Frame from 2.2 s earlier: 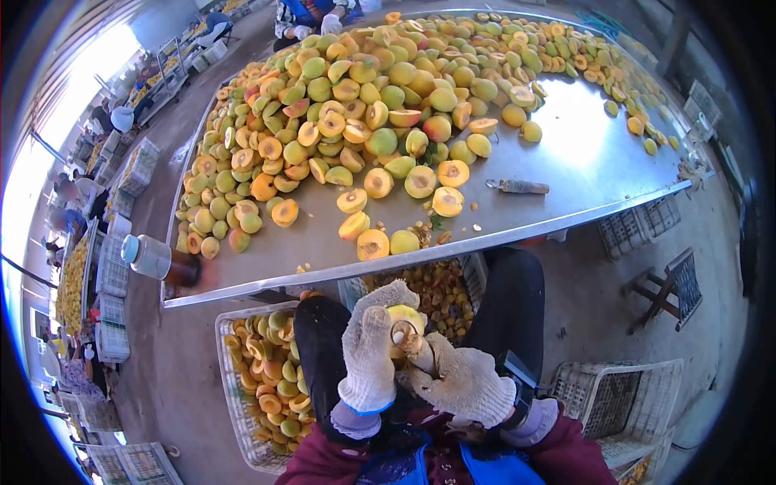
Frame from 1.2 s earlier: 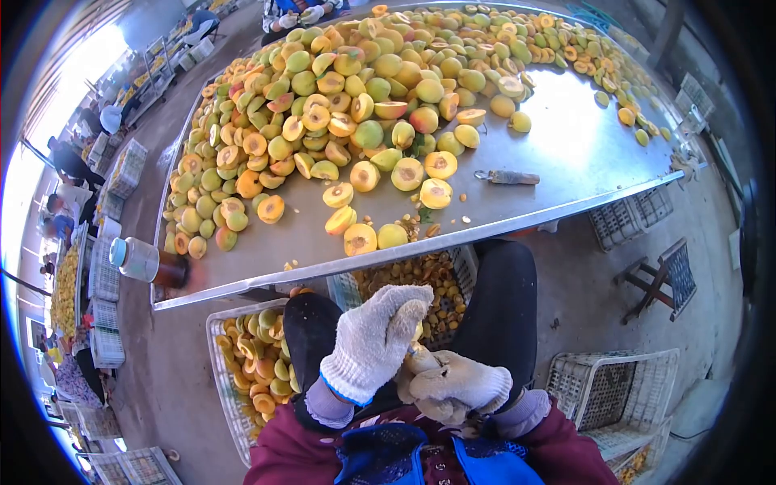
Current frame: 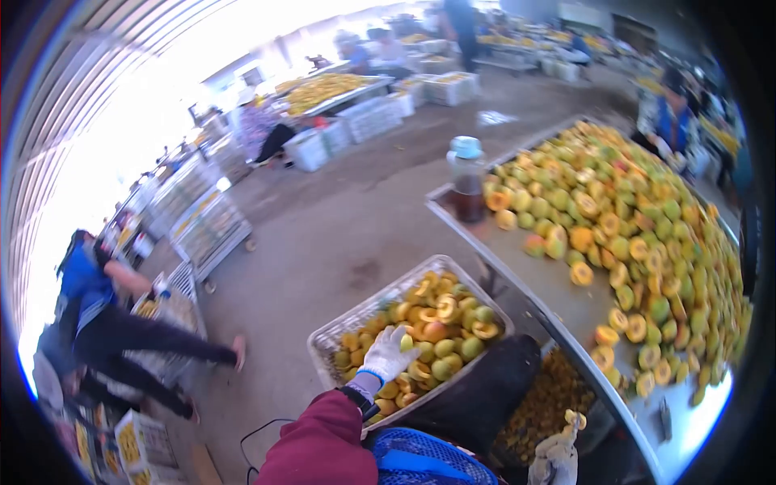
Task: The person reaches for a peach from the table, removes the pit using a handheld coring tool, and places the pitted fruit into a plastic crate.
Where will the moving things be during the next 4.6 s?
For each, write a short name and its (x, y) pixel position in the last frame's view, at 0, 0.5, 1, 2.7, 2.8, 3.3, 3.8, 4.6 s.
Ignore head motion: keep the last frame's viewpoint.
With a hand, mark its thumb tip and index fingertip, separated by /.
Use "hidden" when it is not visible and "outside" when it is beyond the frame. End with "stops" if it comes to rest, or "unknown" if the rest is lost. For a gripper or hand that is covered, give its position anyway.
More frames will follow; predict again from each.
coring tool with pale wrapped handle: (570, 430) (528, 405) (450, 363) hidden hidden hidden (554, 448) (574, 442)
left hand: (420, 352)/(404, 329) (351, 402)/(336, 402) (351, 404)/(340, 400) (360, 401)/(352, 401) (363, 404)/(354, 399) (526, 422)/(536, 413) (574, 429)/(567, 426) (635, 396)/(646, 386)
right hand: (552, 453)/(543, 450) (512, 420)/(512, 425) (438, 379)/(442, 377) (480, 405)/(483, 413) (494, 416)/(496, 425) (524, 443)/(522, 452) (556, 439)/(540, 452) (569, 440)/(558, 447)

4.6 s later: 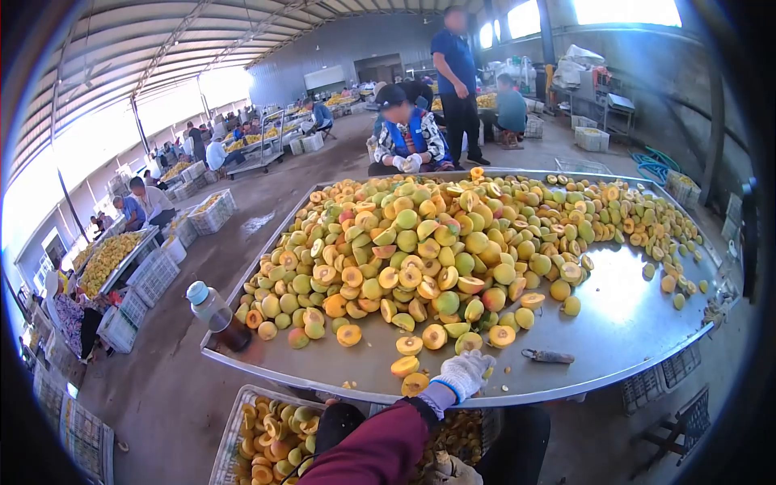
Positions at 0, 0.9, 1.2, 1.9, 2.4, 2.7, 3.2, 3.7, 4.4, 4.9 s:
coring tool with pale wrapped handle: (443, 462) (454, 451) (435, 460) (409, 472) (407, 476) (441, 463) (413, 475) (413, 479) (417, 479) (441, 475)
yellow peach half: (483, 367) (415, 448) (389, 466) (382, 453) (406, 458) (411, 457) (406, 453) (421, 458) (431, 458) (449, 451)
left hand: (484, 380)/(489, 363) (414, 450)/(428, 427) (405, 474)/(416, 451) (363, 428)/(399, 425) (387, 440)/(412, 434) (411, 457)/(416, 435) (391, 442)/(406, 431) (402, 448)/(419, 439) (403, 457)/(421, 440) (445, 454)/(451, 435)
right hand: (432, 466)/(433, 473) (434, 464)/(438, 444) (418, 471)/(419, 467) outside/(412, 479) outside/(410, 479) (418, 472)/(426, 468) outside/(412, 478) outside outside/(404, 483) outside

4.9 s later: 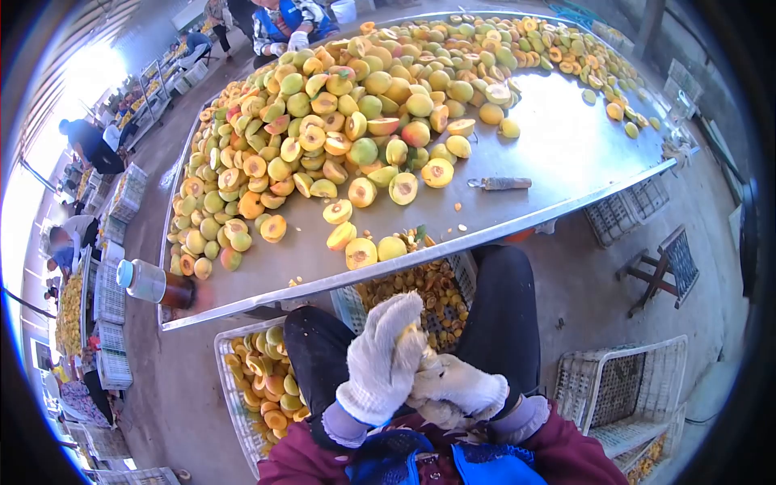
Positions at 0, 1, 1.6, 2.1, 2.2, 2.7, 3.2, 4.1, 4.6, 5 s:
coring tool with pale wrapped handle: (427, 358) (416, 371) (441, 360) (428, 351) (429, 352) (433, 360) (450, 354) (436, 358) (434, 369) (427, 359)
yellow peach half: (415, 330) (415, 342) (420, 334) (424, 329) (425, 330) (439, 330) (440, 337) (430, 337) (408, 339) (389, 341)
left hand: (417, 331)/(416, 303) (398, 342)/(406, 319) (443, 339)/(440, 308) (406, 300)/(421, 296) (407, 301)/(425, 296) (426, 319)/(429, 302) (458, 331)/(454, 304) (431, 303)/(444, 307) (438, 325)/(438, 319) (378, 304)/(401, 307)
right hand: (408, 384)/(414, 397) (400, 385)/(403, 382) (423, 384)/(429, 394) (421, 366)/(425, 358) (422, 366)/(423, 357) (423, 371)/(421, 366) (435, 377)/(440, 387) (425, 383)/(432, 394) (418, 390)/(426, 403) (418, 378)/(428, 369)

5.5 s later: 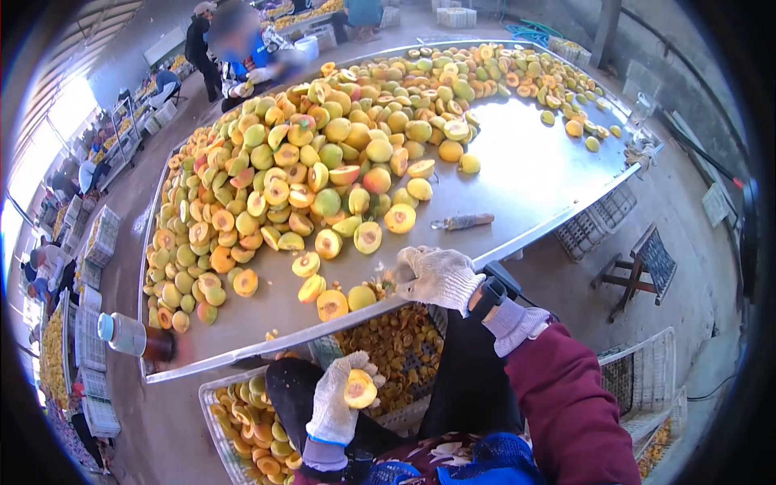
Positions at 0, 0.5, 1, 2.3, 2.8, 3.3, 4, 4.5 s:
coring tool with pale wrapped handle: (399, 274) (412, 257) stops
coring tool with brown-grey handle: (466, 222) (455, 217) (403, 366) (384, 422) (399, 401) (383, 410) (393, 416) hidden
yellow peach half: (358, 389) (364, 382) (354, 365) (364, 409) (348, 397) (358, 401) (377, 401) hidden
left hand: (340, 361)/(362, 360) (346, 354)/(373, 356) (319, 344)/(355, 331) (342, 392)/(360, 364) (349, 393)/(349, 365) (327, 389)/(344, 363) (363, 365)/(388, 366) (388, 352)/(403, 361)
right hand: (403, 273)/(416, 263) (461, 227)/(465, 213) (404, 388)/(400, 359) (389, 430)/(391, 450) (392, 424)/(394, 413) (369, 429)/(385, 409) (378, 430)/(389, 440) (389, 416)/(393, 427)

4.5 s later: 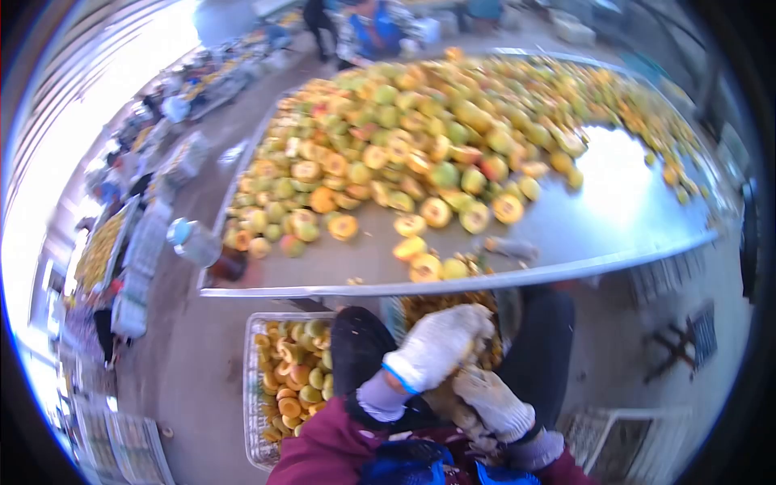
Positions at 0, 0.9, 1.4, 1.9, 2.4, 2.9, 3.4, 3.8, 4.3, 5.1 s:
coring tool with brown-grey handle: hidden hidden hidden (476, 385) (458, 407) (478, 368) (475, 363) (541, 286) (582, 238) (582, 238)
yellow peach half: hidden hidden (465, 357) (483, 360) (479, 363) (459, 345) (460, 336) (399, 323) (269, 382) hidden
left hand: (481, 318)/(487, 334) (494, 353)/(498, 328) (495, 355)/(503, 343) (479, 330)/(500, 343) (480, 324)/(498, 338) (477, 358)/(471, 316) (476, 335)/(465, 302) (378, 293)/(410, 293) (254, 364)/(263, 363) (284, 413)/(282, 414)
right hand: (456, 383)/(453, 396) (466, 419)/(456, 400) (482, 385)/(473, 421) (485, 387)/(472, 420) (469, 429)/(452, 435) (463, 375)/(475, 368) (464, 374)/(466, 366) (530, 293)/(537, 284) (523, 257)/(525, 239) (517, 244)/(519, 239)

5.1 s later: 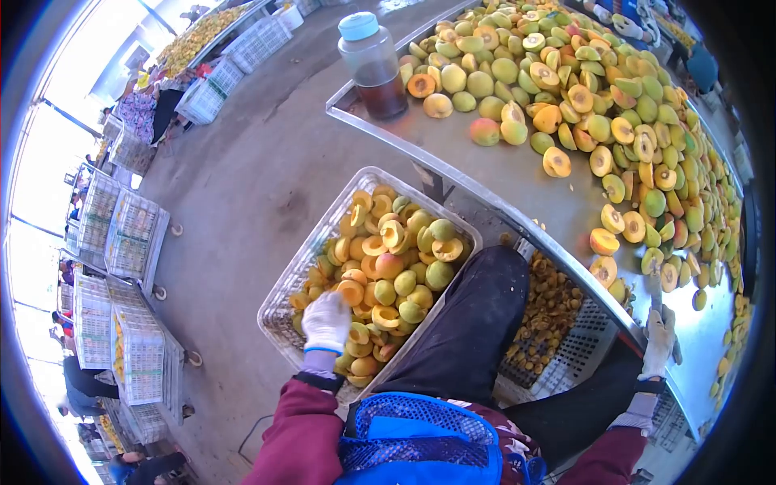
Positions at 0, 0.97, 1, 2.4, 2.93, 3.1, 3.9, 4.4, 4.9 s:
coring tool with pale wrapped handle: (655, 291) (655, 291) (655, 291) (655, 291) (655, 291) (655, 291) (613, 335) (576, 365) (576, 369)
yellow peach half with red blush: (604, 241) (604, 241) (604, 241) (604, 241) (604, 241) (604, 241) (604, 241) (604, 241) (616, 256)
left hand: (346, 302)/(341, 300) (447, 257)/(447, 229) (457, 251)/(459, 224) (412, 250)/(403, 219) (396, 258)/(377, 236) (431, 300)/(418, 271) (615, 389)/(619, 370) (576, 280)/(576, 255) (620, 263)/(611, 239)
right hand: (655, 313)/(656, 308) (651, 308)/(651, 303) (651, 308)/(651, 303) (645, 311)/(647, 305) (652, 303)/(654, 297) (654, 311)/(657, 298) (567, 401)/(560, 378) (596, 411)/(596, 388) (605, 399)/(609, 378)

